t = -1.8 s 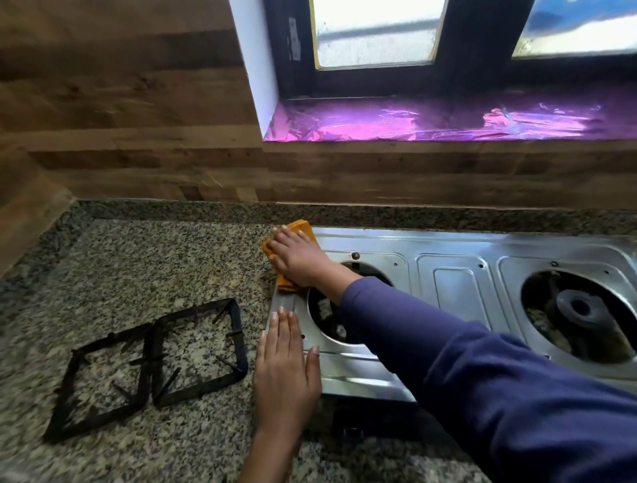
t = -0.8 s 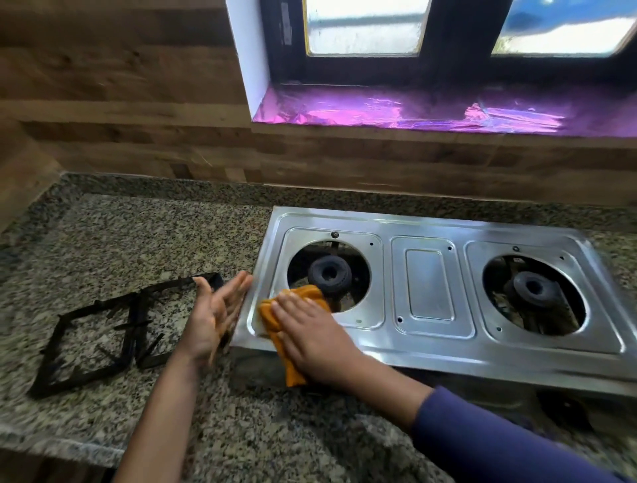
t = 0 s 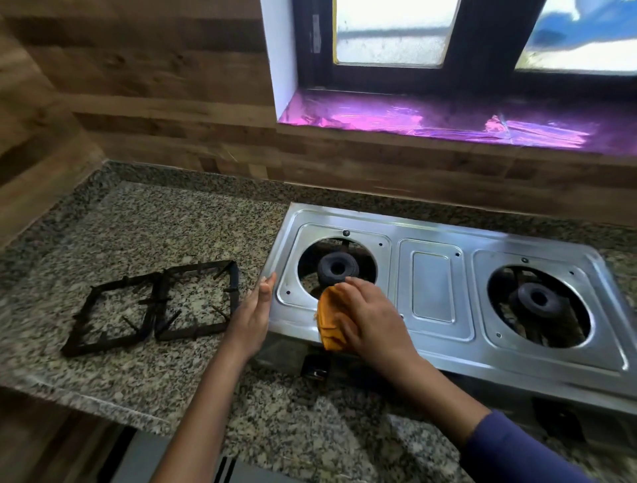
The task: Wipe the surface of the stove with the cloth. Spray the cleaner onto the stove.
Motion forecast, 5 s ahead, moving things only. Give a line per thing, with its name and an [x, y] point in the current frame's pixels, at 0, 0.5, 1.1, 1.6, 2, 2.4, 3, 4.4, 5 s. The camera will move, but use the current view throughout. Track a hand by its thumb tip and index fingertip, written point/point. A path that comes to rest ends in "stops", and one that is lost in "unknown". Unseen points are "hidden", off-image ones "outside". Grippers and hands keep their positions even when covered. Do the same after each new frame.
orange cloth: [336, 318] [344, 322] outside outside outside stops
clear spray bottle with white and blue nozzle: hidden hidden outside outside outside outside outside outside [380, 448]
left hand: [266, 283]/[278, 271] [313, 301]/[291, 275] [613, 425]/[572, 382] outside outside outside outside [361, 395]/[360, 342] [285, 355]/[265, 317]
right hand: [338, 316]/[338, 286] [348, 335]/[343, 314] outside outside outside outside outside [429, 405]/[437, 411] [337, 374]/[338, 376]

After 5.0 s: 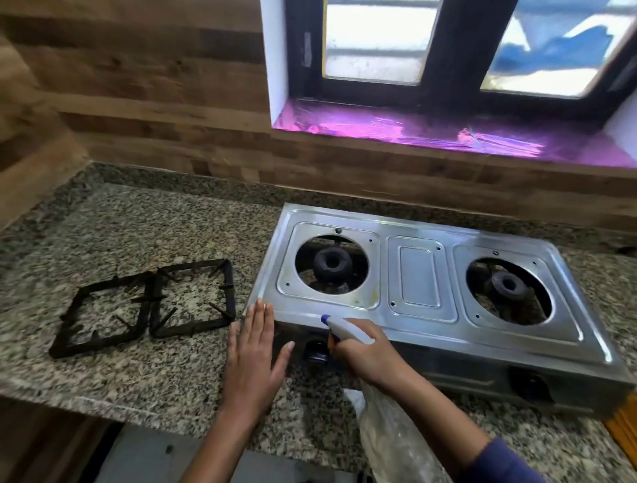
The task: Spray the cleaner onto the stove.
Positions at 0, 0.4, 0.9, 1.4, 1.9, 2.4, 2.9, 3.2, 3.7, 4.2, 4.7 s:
clear spray bottle with white and blue nozzle: [383, 413] [373, 382] [417, 386] [486, 416] [496, 438] [565, 481] outside outside outside [598, 399] outside
left hand: [290, 340]/[267, 307] [296, 330]/[272, 298] [322, 319]/[296, 286] [379, 335]/[357, 310] [381, 331]/[358, 304] [388, 329]/[360, 307] [501, 344]/[468, 297] stops
right hand: [342, 351]/[343, 352] [346, 308]/[350, 312] [400, 308]/[397, 309] [484, 339]/[480, 335] [472, 377]/[467, 372] [541, 399]/[538, 394] [633, 421]/[633, 420] outside [631, 326]/[625, 313] [568, 319]/[576, 315] [619, 406]/[600, 395]

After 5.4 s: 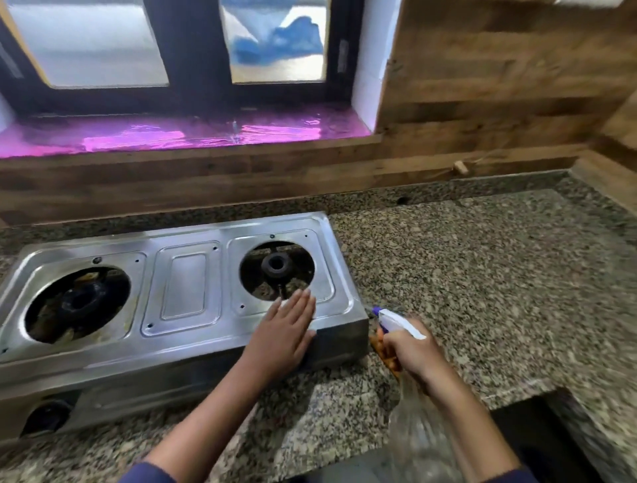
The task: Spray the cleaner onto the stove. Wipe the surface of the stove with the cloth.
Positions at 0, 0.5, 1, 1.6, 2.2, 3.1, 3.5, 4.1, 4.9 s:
orange cloth: [388, 354] [388, 354] [388, 354] [406, 344] [324, 292] [307, 297] [208, 309] [321, 272] [261, 222]
clear spray bottle with white and blue nozzle: [416, 413] [457, 319] [458, 315] [463, 318] stops
left hand: [315, 325]/[310, 299] [357, 320]/[353, 288] [355, 320]/[350, 289] [354, 320]/[351, 288] [252, 332]/[241, 304] [191, 321]/[198, 298] [141, 307]/[182, 290] [233, 300]/[226, 276] [237, 305]/[229, 282]
right hand: [384, 348]/[380, 346] [466, 272]/[467, 271] [461, 290]/[491, 284] [403, 360]/[409, 345] [320, 298]/[333, 272] [305, 306]/[308, 281] [194, 332]/[209, 311] [320, 277]/[333, 254] [258, 220]/[262, 208]

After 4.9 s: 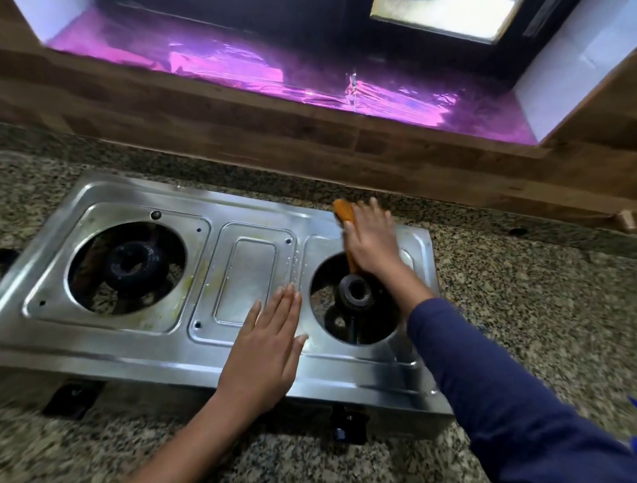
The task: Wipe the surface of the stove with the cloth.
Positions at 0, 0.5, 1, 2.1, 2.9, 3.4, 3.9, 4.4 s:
orange cloth: [350, 224] [271, 220] [199, 249] [253, 211] [250, 261] [279, 243] [238, 377] [268, 248]
left hand: [301, 334]/[297, 296] [210, 332]/[199, 289] [190, 331]/[179, 286] [194, 337]/[177, 286] [194, 337]/[177, 285] [199, 337]/[191, 298] stops
right hand: [348, 220]/[355, 203] [265, 229]/[273, 198] [205, 265]/[207, 235] [244, 216]/[263, 191] [246, 274]/[258, 240] [270, 251]/[292, 226] [253, 400]/[243, 354] [261, 257]/[270, 223]

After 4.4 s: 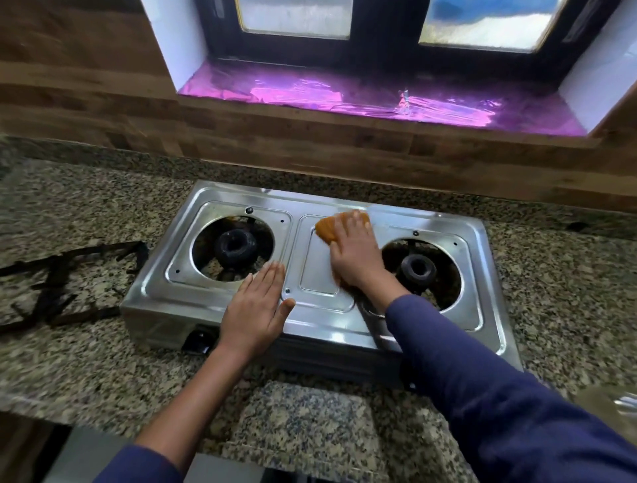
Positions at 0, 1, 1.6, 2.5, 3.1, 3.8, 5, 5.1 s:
orange cloth: [339, 232] [265, 279] [158, 257] [159, 273] [161, 215] [300, 207] [309, 210] [275, 196]
left hand: [291, 294]/[279, 267] [165, 299]/[139, 265] [66, 252]/[124, 242] [104, 252]/[139, 233] [118, 258]/[129, 231] [169, 258]/[166, 234] stops
right hand: [332, 241]/[339, 214] [249, 287]/[267, 256] [120, 271]/[144, 241] [150, 287]/[160, 257] [139, 238]/[154, 212] [297, 199]/[313, 184] [295, 210]/[315, 190] [260, 203]/[276, 181]

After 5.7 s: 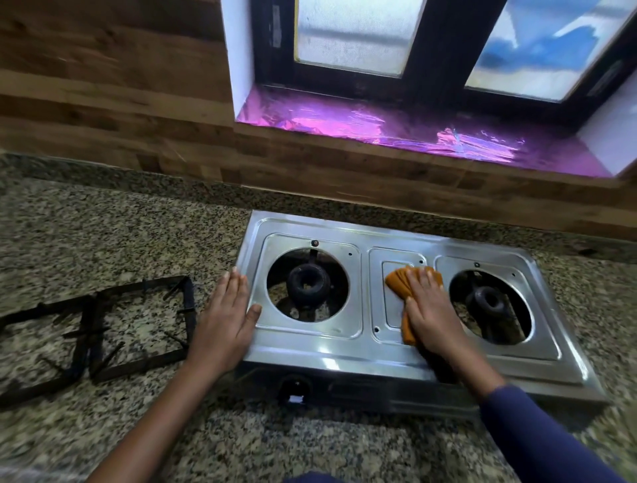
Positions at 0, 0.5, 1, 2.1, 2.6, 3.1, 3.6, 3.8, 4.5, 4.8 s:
orange cloth: [411, 293] [239, 315] [216, 316] [263, 247] [254, 280] [261, 249] [222, 329] [228, 308] [303, 357] [199, 350]
left hand: [257, 304]/[242, 274] [180, 266]/[228, 274] [174, 266]/[223, 264] [275, 238]/[269, 216] [265, 272]/[260, 244] [270, 241]/[265, 218] [209, 318]/[217, 291] [189, 319]/[203, 305] [195, 347]/[211, 338] [145, 354]/[171, 344]
right hand: [409, 296]/[411, 268] [233, 335]/[236, 299] [200, 346]/[202, 311] [314, 316]/[305, 327] [317, 315]/[305, 327] [326, 310]/[312, 319] [216, 338]/[232, 299] [197, 340]/[220, 298] [311, 386]/[306, 355] [212, 383]/[204, 349]

